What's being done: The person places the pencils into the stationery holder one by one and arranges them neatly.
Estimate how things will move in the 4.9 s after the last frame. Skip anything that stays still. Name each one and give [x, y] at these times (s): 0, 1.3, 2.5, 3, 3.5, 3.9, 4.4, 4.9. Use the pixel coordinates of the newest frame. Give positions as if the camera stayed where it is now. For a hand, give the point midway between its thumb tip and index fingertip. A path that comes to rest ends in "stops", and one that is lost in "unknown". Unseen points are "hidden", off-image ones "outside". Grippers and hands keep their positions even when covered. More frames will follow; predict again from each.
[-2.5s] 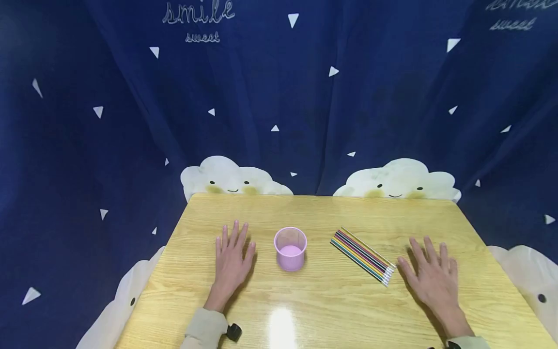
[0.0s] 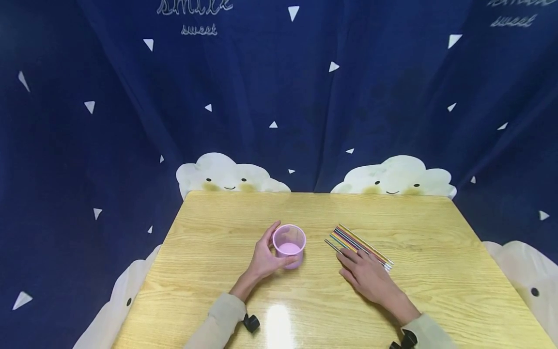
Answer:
dark striped pencil: [350, 261] [349, 260] [339, 247] [331, 235] [323, 219] [314, 213] [301, 220] [294, 224]
right hand: [340, 262] [343, 259] [341, 252] [333, 242] [322, 226] [311, 219] [300, 226] [293, 231]

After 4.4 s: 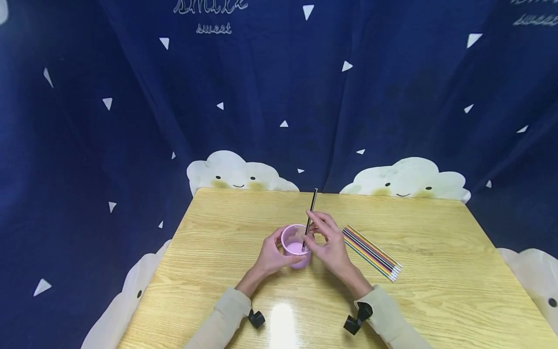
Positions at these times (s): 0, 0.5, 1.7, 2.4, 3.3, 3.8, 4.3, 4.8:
dark striped pencil: [310, 220] [302, 224] [294, 229] stops
right hand: [309, 225] [301, 230] [294, 234] [293, 235] [312, 234] [336, 242] [346, 247] [347, 253]

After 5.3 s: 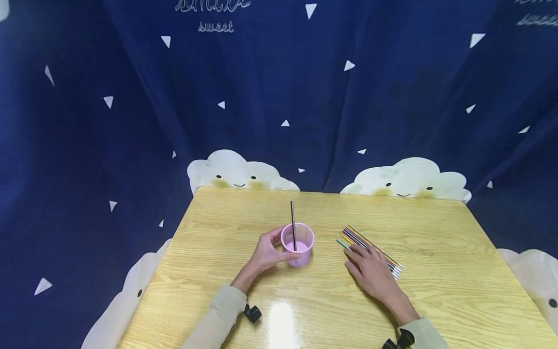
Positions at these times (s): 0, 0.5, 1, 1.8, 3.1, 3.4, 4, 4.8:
green pencil: [364, 261] [365, 262] [361, 263] [360, 264] [351, 251] [348, 244] [339, 225] [323, 206]
right hand: [347, 256] [349, 255] [350, 256] [351, 255] [350, 247] [348, 243] [339, 224] [324, 205]

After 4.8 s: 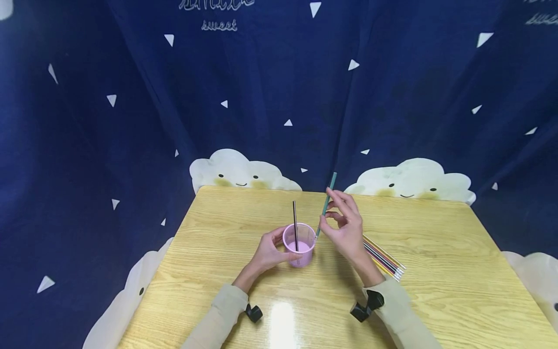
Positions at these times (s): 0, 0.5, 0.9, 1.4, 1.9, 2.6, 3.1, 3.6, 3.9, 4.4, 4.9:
green pencil: [326, 207] [310, 220] [305, 226] [299, 227] [291, 226] [298, 226] stops
right hand: [326, 205] [313, 219] [305, 227] [301, 228] [294, 227] [317, 228] [336, 236] [350, 245] [355, 249] [355, 253] [354, 254]

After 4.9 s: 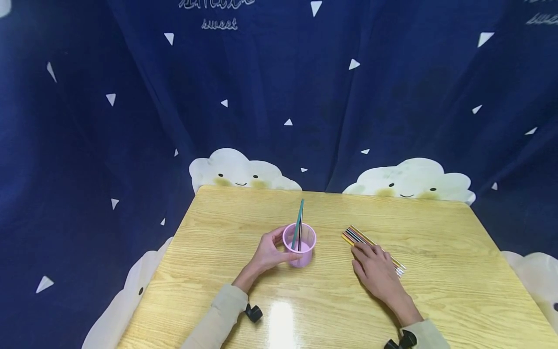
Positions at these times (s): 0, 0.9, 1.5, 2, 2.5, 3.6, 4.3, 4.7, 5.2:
yellow pencil: [368, 258] [368, 260] [367, 261] [364, 260] [356, 250] [337, 226] [315, 221] [307, 227] [301, 226]
right hand: [354, 254] [356, 254] [356, 255] [354, 255] [353, 247] [338, 223] [317, 218] [308, 224] [313, 224]

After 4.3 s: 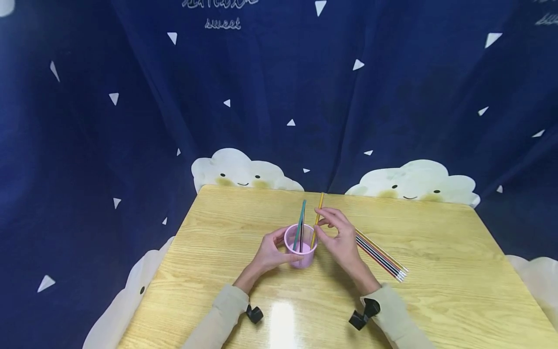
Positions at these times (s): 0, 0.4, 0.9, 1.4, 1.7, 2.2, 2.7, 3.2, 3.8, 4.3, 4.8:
yellow pencil: [317, 222] [309, 228] [304, 227] stops
right hand: [319, 219] [310, 225] [315, 226] [337, 229] [342, 234] [349, 236] [355, 245] [359, 253] [358, 254] stops

